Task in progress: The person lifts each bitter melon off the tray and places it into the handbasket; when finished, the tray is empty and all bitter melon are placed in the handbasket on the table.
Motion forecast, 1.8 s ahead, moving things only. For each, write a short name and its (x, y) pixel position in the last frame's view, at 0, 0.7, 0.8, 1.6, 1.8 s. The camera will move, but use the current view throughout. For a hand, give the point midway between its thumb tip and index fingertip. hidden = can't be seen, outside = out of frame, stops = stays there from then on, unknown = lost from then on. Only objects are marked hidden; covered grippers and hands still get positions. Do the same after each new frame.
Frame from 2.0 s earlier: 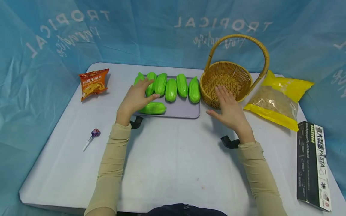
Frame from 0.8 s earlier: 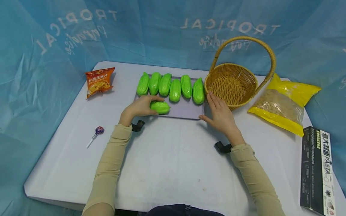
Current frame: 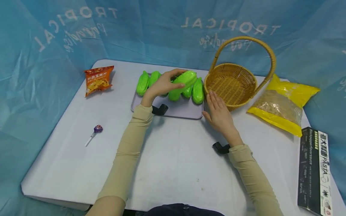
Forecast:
green bitter melon: (182, 85) (206, 77) (214, 78) (238, 77) (238, 80)
left hand: (183, 78) (205, 68) (212, 68) (236, 70) (235, 73)

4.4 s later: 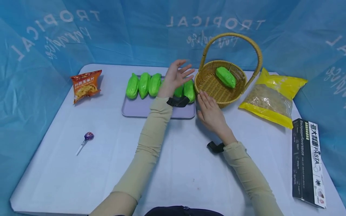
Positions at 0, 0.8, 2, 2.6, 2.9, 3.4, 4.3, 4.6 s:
green bitter melon: (132, 86) hidden (133, 84) (132, 80) (145, 73) (189, 71) (223, 72) (230, 82)
left hand: (182, 61) (132, 68) (130, 80) (127, 76) (139, 70) (183, 66) (219, 66) (223, 78)

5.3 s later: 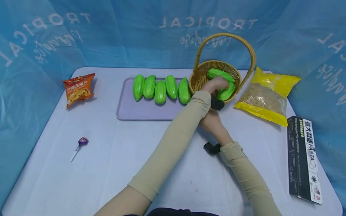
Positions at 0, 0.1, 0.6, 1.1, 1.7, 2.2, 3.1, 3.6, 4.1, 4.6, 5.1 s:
left hand: (222, 87) (223, 86) (225, 75) (215, 67) (195, 60) (181, 59) (164, 60) (160, 61) (153, 62) (146, 64) (141, 66)

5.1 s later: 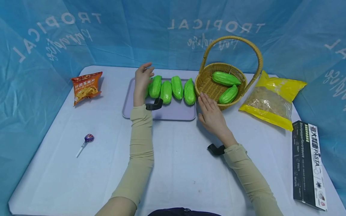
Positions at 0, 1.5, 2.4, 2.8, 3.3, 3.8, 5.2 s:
green bitter melon: (147, 88) (147, 88) (147, 88) (144, 87) (141, 84) (143, 78) (176, 74)
left hand: (149, 66) (133, 75) (138, 78) (140, 79) (136, 76) (137, 71) (169, 66)

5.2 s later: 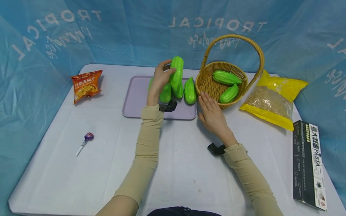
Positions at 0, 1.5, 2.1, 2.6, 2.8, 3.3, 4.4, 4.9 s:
green bitter melon: (176, 73) (216, 71) (222, 74) (223, 79) (222, 81) (222, 83) (220, 88) (219, 90)
left hand: (170, 65) (212, 61) (219, 65) (222, 70) (221, 73) (219, 77) (225, 77) (231, 68)

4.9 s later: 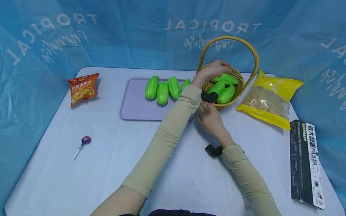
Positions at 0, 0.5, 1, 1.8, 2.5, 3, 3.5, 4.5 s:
left hand: (227, 69) (221, 64) (205, 59) (178, 58) (157, 63) (146, 66) (141, 73) (148, 80)

